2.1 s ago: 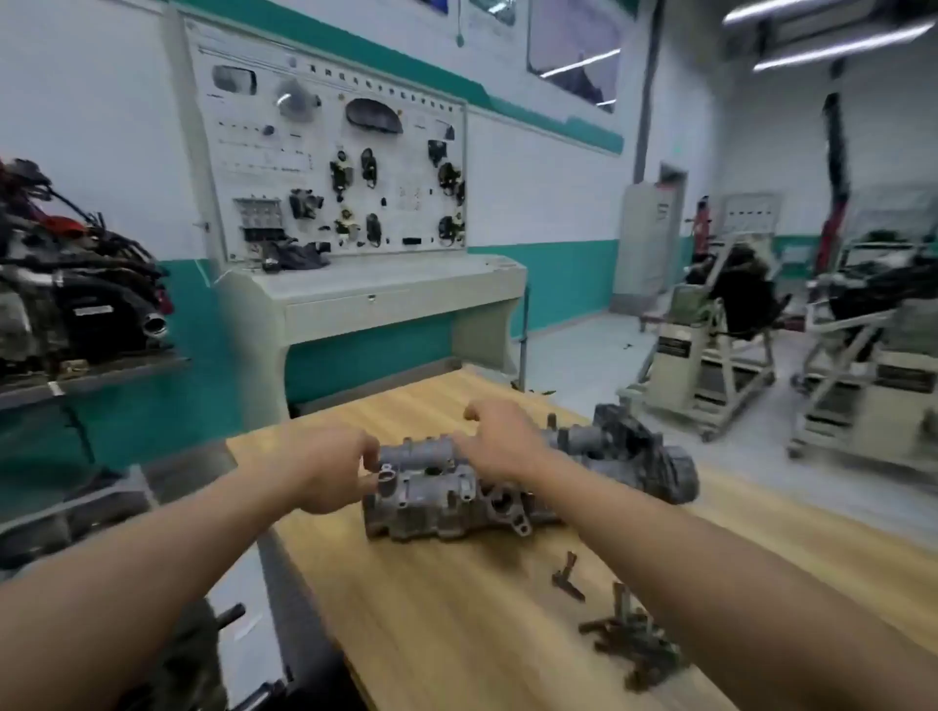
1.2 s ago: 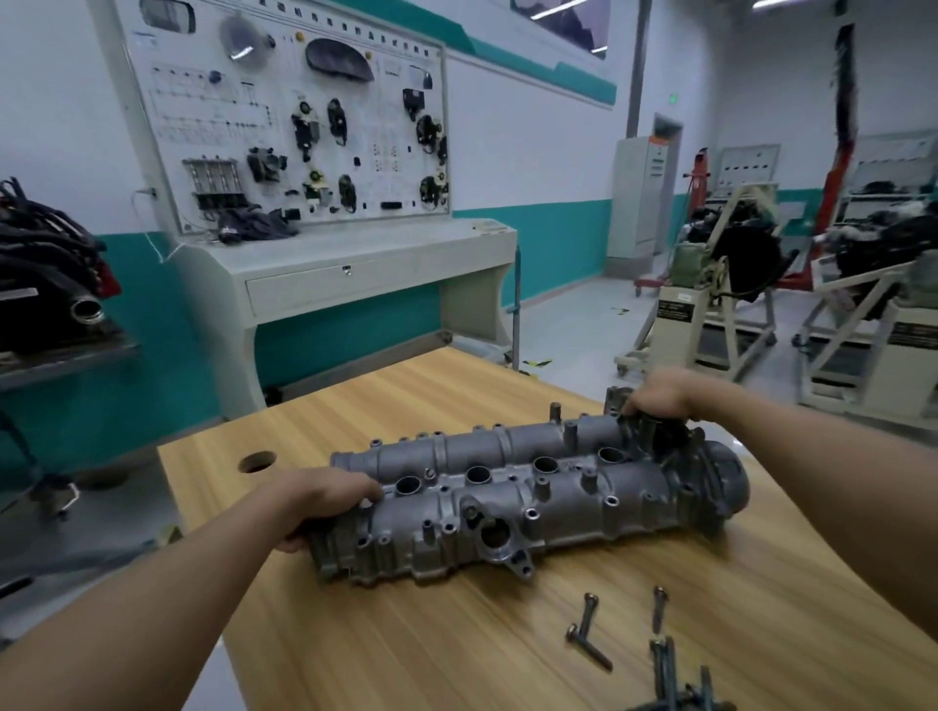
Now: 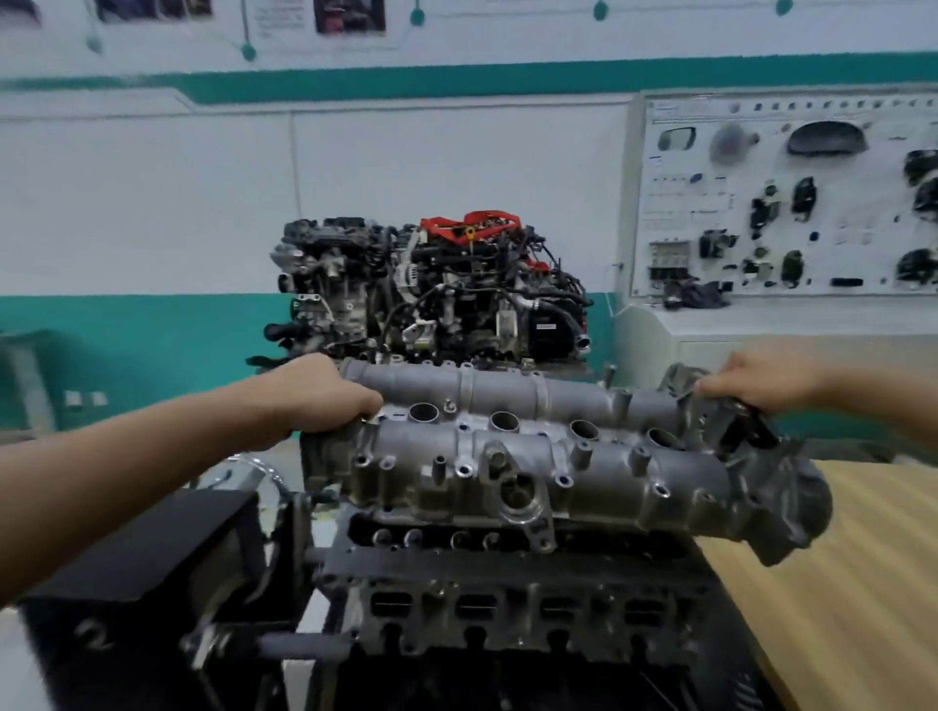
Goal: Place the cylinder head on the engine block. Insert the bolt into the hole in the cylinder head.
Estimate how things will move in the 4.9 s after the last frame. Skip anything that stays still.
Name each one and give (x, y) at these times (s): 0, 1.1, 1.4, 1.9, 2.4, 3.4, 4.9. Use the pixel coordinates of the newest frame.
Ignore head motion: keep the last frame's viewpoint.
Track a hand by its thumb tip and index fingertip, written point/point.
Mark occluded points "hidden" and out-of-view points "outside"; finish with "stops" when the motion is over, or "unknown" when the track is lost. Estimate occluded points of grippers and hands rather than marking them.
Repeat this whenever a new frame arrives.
gray aluminum cylinder head: (550, 454) (546, 496) (542, 492) (535, 491) (538, 495) (525, 495) hidden
left hand: (371, 405)/(346, 427) (356, 458)/(333, 489) (352, 455)/(320, 479) (353, 450)/(325, 469) (354, 449)/(325, 475) (356, 447)/(321, 474) outside
right hand: (695, 388)/(738, 408) (653, 418)/(695, 440) (642, 417)/(675, 441) (643, 421)/(677, 447) (640, 418)/(668, 444) (638, 418)/(664, 436) outside

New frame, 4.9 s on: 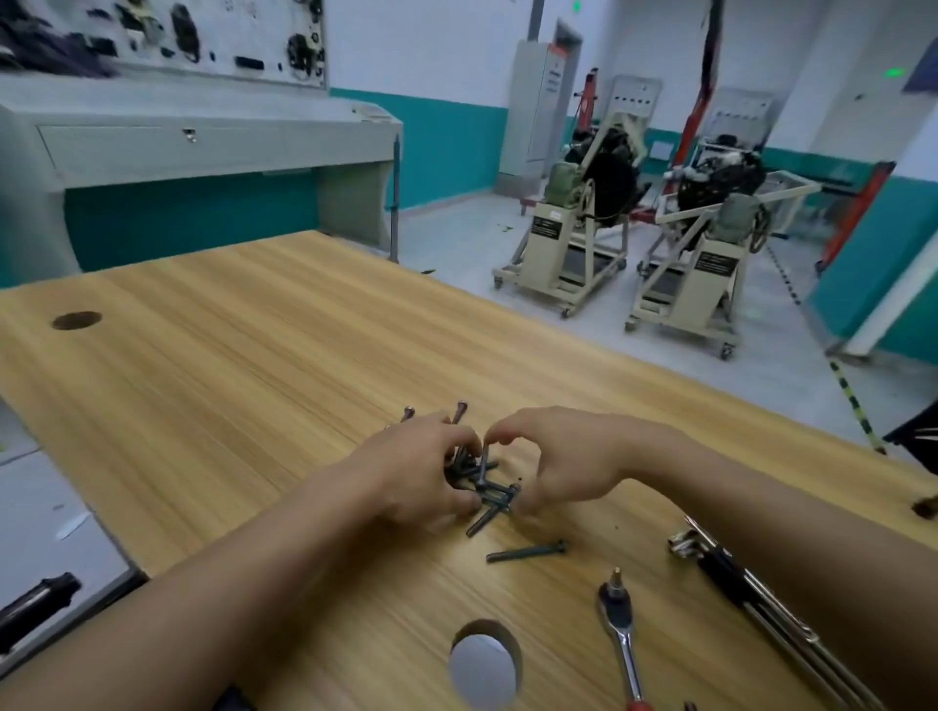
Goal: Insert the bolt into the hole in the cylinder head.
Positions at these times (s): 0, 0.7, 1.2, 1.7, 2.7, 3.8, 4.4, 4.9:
bunch of steel bolts: (481, 484) (476, 479) (452, 465) (495, 475) (403, 455) outside hidden hidden
left hand: (485, 499)/(484, 451) (466, 489)/(471, 456) (439, 484)/(460, 445) (467, 466)/(480, 450) (392, 418)/(415, 404) outside unknown
right hand: (506, 504)/(477, 432) (504, 505)/(489, 489) (526, 495)/(516, 500) (528, 495)/(514, 487) (393, 403)/(394, 424) unknown

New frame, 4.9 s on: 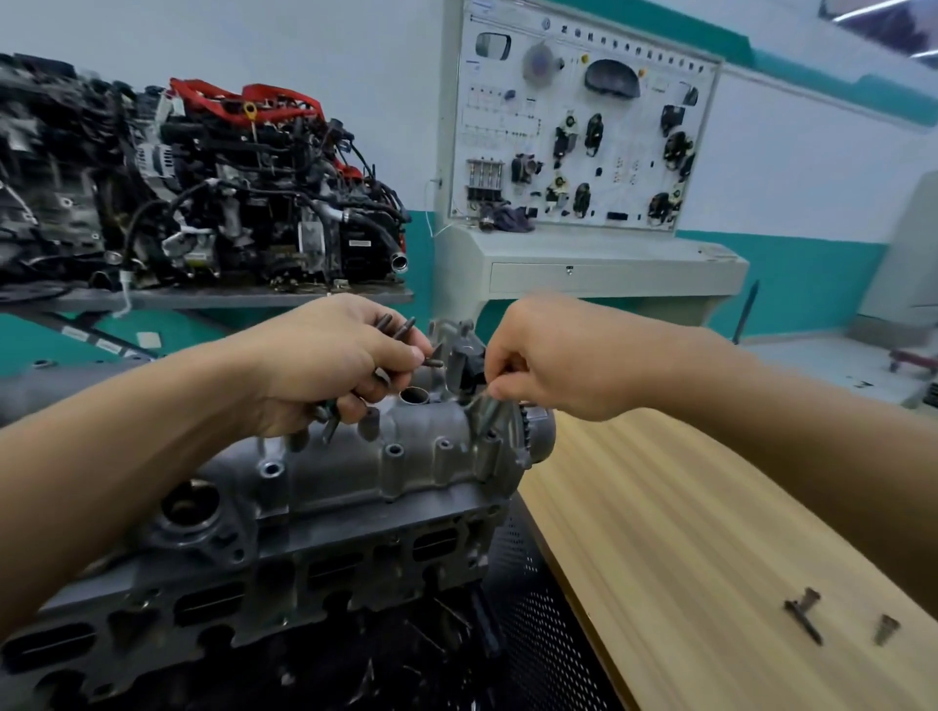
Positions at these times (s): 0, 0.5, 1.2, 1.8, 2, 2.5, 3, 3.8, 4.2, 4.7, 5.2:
bunch of steel bolts: (374, 367) (370, 371) (376, 380) (386, 379) (384, 382) (396, 384) (388, 381) (391, 385) (394, 384) (386, 370) (293, 395)
long steel bolt: (488, 413) (491, 428) (493, 435) (493, 435) (493, 435) (493, 435) (493, 435) (493, 435) (490, 434) (493, 449) (493, 449)
left hand: (418, 360)/(427, 362) (413, 363)/(425, 365) (405, 389)/(409, 396) (416, 390)/(424, 396) (415, 386)/(429, 392) (426, 387)/(439, 400) (412, 386)/(416, 404) (413, 390)/(420, 407) (407, 392)/(414, 412) (418, 381)/(414, 399) (362, 387)/(359, 394)
right hand: (483, 381)/(507, 391) (471, 403)/(489, 404) (477, 380)/(470, 371) (483, 380)/(469, 385) (485, 381)/(468, 384) (484, 380)/(471, 384) (483, 379)/(471, 381) (502, 418)/(494, 400) (489, 422)/(494, 425) (450, 369)/(448, 346) (355, 398)/(344, 374)

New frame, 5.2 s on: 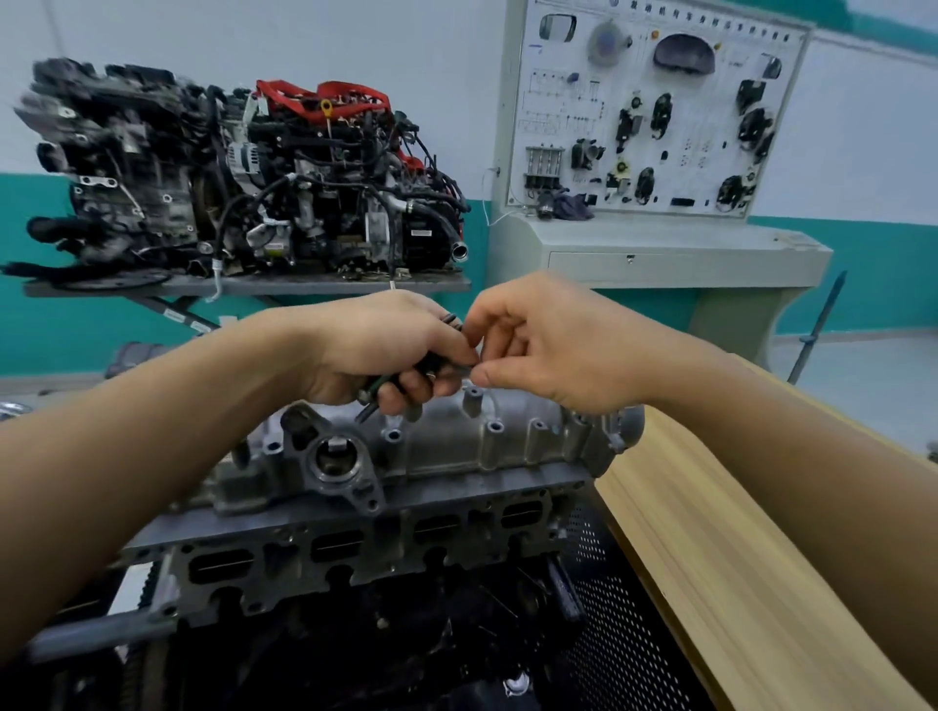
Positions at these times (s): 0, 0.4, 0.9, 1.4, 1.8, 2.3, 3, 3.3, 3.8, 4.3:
bunch of steel bolts: (413, 369) (393, 332) (403, 355) (400, 357) hidden hidden hidden hidden (254, 465) (266, 452)
long steel bolt: (472, 352) (485, 371) (500, 392) (490, 427) hidden hidden (501, 448) stops
left hand: (471, 365)/(471, 371) (434, 349)/(410, 364) (425, 371)/(409, 378) (417, 374)/(394, 387) (408, 370)/(361, 372) (406, 380)/(352, 382) (396, 380)/(350, 387) (391, 390)/(342, 400) (341, 512)/(288, 438) (308, 457)/(233, 450)
right hand: (469, 374)/(460, 352) (506, 394)/(476, 316) (502, 388)/(499, 321) (507, 408)/(479, 386) (480, 398)/(466, 375) (490, 391)/(467, 394) (463, 418)/(461, 406) (465, 431)/(464, 416) (459, 404)/(460, 400) (454, 401)/(458, 401)

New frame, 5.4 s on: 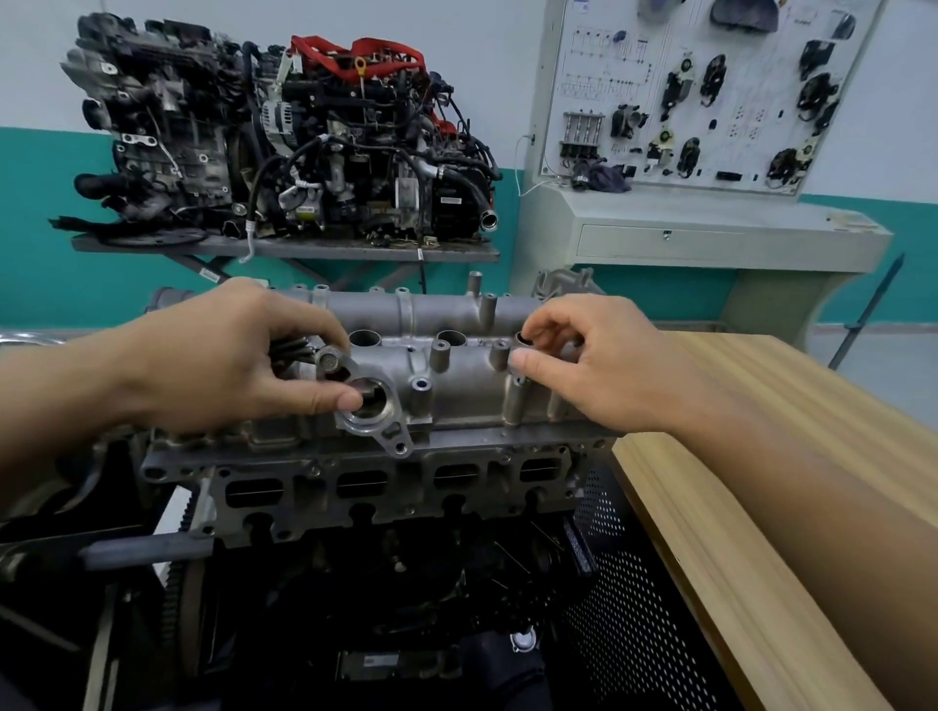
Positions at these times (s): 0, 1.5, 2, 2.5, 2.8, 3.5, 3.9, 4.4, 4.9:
bunch of steel bolts: (296, 356) (290, 338) (340, 241) (340, 260) (326, 261) (335, 368) (335, 361) stops
long steel bolt: hidden hidden hidden (425, 269) (424, 353) (414, 376) (413, 368) stops
left hand: (357, 398)/(356, 363) (354, 393)/(346, 361) (362, 164)/(351, 205) (344, 184)/(354, 233) (338, 182)/(343, 239) (390, 394)/(343, 377) (360, 381)/(317, 372) (358, 375)/(325, 371) (360, 376)/(327, 379)
right hand: (510, 353)/(519, 344) (472, 340)/(564, 357) (331, 267)/(331, 208) (447, 223)/(441, 243) (442, 312)/(438, 330) (415, 377)/(418, 367) (419, 372)/(401, 345) (424, 365)/(398, 340) (392, 368)/(427, 366)

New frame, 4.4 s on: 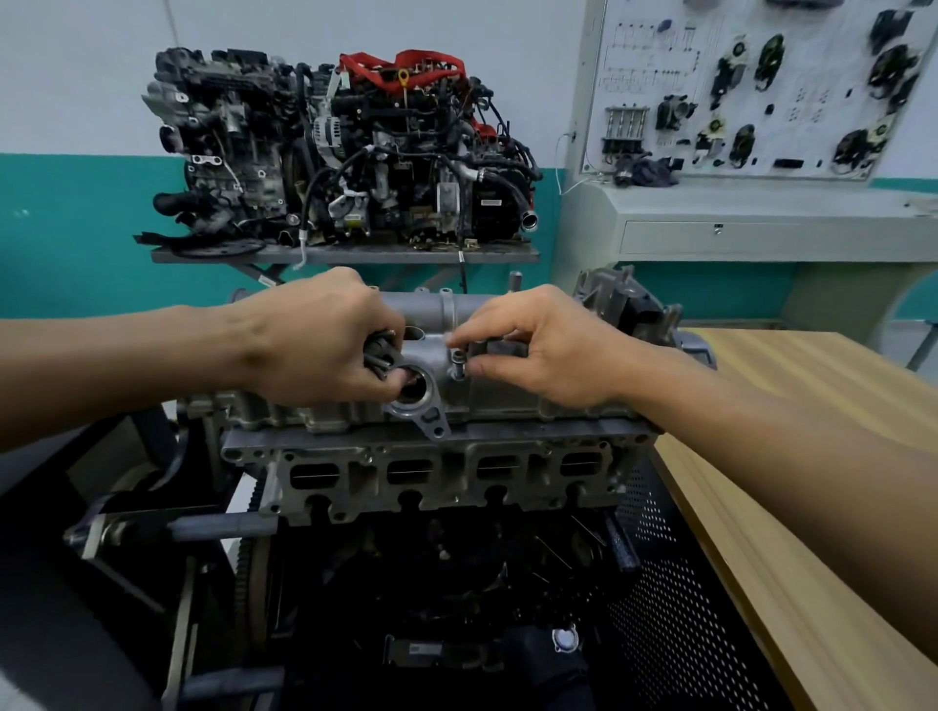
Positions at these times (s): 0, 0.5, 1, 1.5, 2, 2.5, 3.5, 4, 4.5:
bunch of steel bolts: (381, 352) (382, 355) (382, 357) (343, 320) (285, 323) (258, 241) (301, 288) (272, 300) (261, 334)
long steel bolt: hidden hidden hidden hidden hidden hidden (306, 193) (291, 262) (309, 296)
left hand: (408, 369)/(378, 366) (410, 370)/(379, 373) (408, 371)/(377, 375) (417, 367)/(384, 349) (400, 216)/(391, 297) (280, 177)/(284, 208) (279, 212)/(336, 235) (321, 234)/(329, 265) (323, 253)/(301, 279)
right hand: (467, 360)/(444, 336) (438, 363)/(471, 361) (435, 357)/(448, 352) (456, 365)/(444, 362) (444, 362)/(465, 370) (228, 275)/(237, 235) (303, 108)/(330, 157) (281, 217)/(310, 224) (271, 284)/(284, 291)

